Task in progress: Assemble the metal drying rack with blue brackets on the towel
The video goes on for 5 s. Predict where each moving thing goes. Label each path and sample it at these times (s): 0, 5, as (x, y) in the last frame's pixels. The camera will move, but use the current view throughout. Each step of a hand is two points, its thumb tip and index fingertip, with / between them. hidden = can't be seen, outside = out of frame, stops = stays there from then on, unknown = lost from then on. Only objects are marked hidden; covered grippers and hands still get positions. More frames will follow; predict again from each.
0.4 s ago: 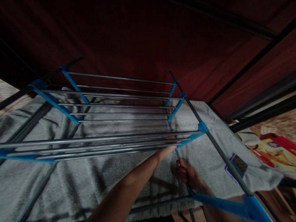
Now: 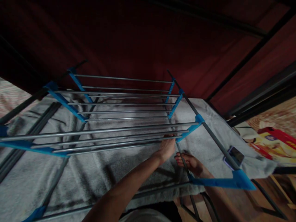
metal drying rack with blue brackets: (127, 128) (134, 129)
left hand: (174, 141)/(179, 137) outside
right hand: (180, 156)/(178, 156) (191, 181)/(191, 177)

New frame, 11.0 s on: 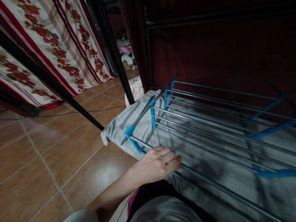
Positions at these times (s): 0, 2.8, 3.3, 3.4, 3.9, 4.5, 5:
metal drying rack with blue brackets: hidden (201, 131) (201, 131) (201, 132) (204, 129) (204, 129) (202, 125)
gray metal rod: (194, 173) hidden hidden hidden (214, 186) (191, 170) (197, 174)
left hand: (179, 170)/(180, 160) (128, 124)/(136, 130) (127, 124)/(137, 130) (126, 123)/(138, 130) (144, 148)/(144, 141) (179, 165)/(177, 162) (179, 169)/(177, 162)

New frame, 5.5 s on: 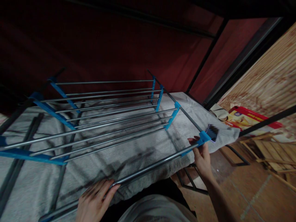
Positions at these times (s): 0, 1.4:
left hand: (116, 191)/(115, 184) (108, 197)/(116, 186)

